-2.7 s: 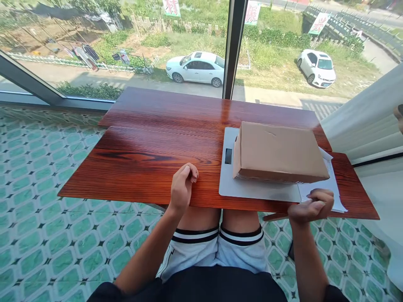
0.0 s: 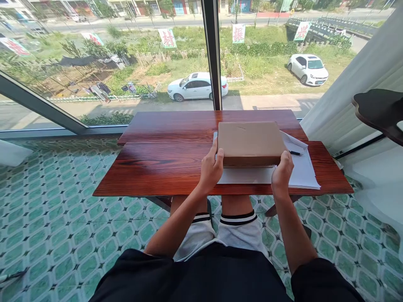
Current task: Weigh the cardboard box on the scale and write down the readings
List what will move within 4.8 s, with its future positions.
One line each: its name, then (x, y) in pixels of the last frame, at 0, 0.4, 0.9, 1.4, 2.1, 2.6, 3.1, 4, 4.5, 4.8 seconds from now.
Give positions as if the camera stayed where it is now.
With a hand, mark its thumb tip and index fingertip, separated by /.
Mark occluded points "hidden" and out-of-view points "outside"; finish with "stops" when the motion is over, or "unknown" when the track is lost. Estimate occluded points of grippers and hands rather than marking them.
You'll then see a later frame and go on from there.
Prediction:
brown cardboard box: (250, 143) (242, 142) (219, 138) (192, 140) (172, 146) stops
left hand: (220, 149)/(218, 137) (210, 148)/(210, 135) (185, 148)/(187, 134) (157, 153)/(159, 138) (142, 155)/(141, 145) (144, 157)/(141, 148) (144, 158)/(142, 148) (144, 156)/(144, 146) (145, 154)/(145, 147) (146, 155)/(136, 145)
right hand: (288, 152)/(278, 145) (279, 151)/(272, 140) (254, 147)/(250, 134) (225, 144)/(223, 136) (195, 152)/(203, 143) (191, 154)/(202, 144) (191, 154)/(201, 144) (192, 152)/(201, 142) (191, 151)/(201, 141) (190, 152)/(202, 139)

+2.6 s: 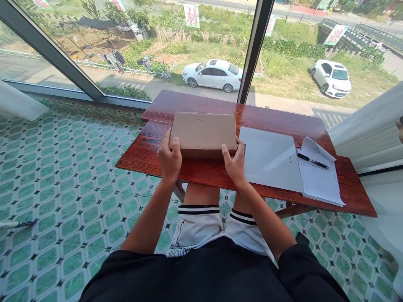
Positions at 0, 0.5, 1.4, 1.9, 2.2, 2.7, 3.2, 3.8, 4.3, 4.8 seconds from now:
left hand: (175, 138)/(172, 128) (175, 139)/(172, 129) (175, 137)/(174, 128) (176, 136)/(174, 128) (178, 137)/(168, 125) (199, 137)/(199, 120) (287, 177)/(310, 182) (310, 217)/(324, 221) (308, 219)/(316, 215) (308, 218)/(314, 212)
right hand: (224, 145)/(233, 137) (224, 145)/(232, 137) (224, 143)/(232, 135) (224, 143)/(231, 134) (223, 143)/(232, 132) (249, 143)/(247, 132) (295, 143)/(293, 133) (324, 155)/(325, 150) (317, 160)/(318, 155) (312, 163)/(313, 161)

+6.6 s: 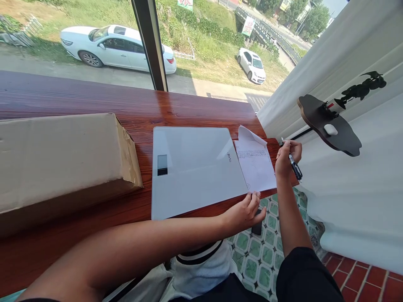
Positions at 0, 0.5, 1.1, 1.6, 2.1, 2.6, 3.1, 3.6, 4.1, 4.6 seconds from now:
black pen: (292, 160) (275, 149) (281, 157) (273, 154) (278, 155) (269, 153) stops
right hand: (289, 143)/(285, 145) (261, 138)/(259, 145) (270, 143)/(263, 150) (254, 148)/(256, 156) (258, 145)/(261, 153) (251, 148)/(254, 158) stops

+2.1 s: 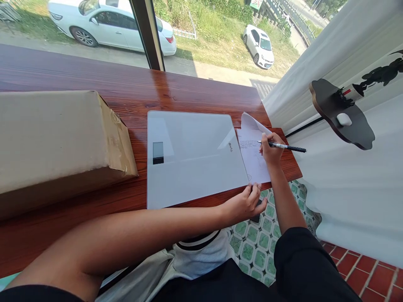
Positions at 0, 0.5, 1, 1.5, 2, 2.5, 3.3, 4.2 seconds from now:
black pen: (283, 146) (273, 144) stops
right hand: (262, 135)/(265, 144) (254, 138)/(257, 149) stops

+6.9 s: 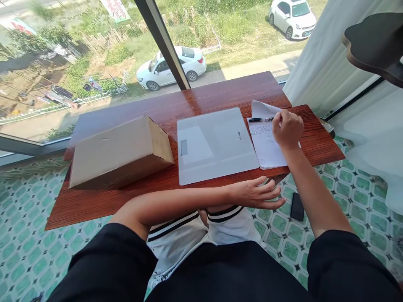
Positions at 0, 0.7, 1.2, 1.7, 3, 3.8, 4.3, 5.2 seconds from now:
left hand: (266, 200)/(283, 202) (210, 191)/(224, 196) (146, 184)/(146, 183) (54, 199)/(52, 197) (64, 190)/(68, 179) (67, 186)/(82, 167) (68, 185)/(85, 167) (68, 186)/(84, 170)
right hand: (279, 115)/(277, 121) (276, 118)/(276, 122) (273, 120)/(275, 124) (273, 121)/(276, 124) (172, 139)/(177, 133) (143, 150)/(150, 145) (143, 150)/(151, 140) (144, 151)/(147, 140)

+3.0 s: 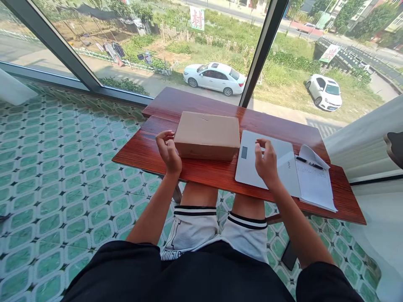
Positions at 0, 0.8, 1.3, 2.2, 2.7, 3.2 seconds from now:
brown cardboard box: (207, 136) (207, 136) (207, 135) (206, 135) (212, 132) (229, 132)
left hand: (169, 141)/(170, 134) (173, 139)/(178, 130) (173, 139)/(179, 131) (172, 140)/(177, 133) (175, 139)/(180, 129) (194, 138)/(197, 128)
right hand: (258, 145)/(256, 142) (236, 142)/(230, 139) (236, 142)/(231, 136) (236, 143)/(232, 135) (246, 142)/(240, 131) (265, 146)/(257, 136)

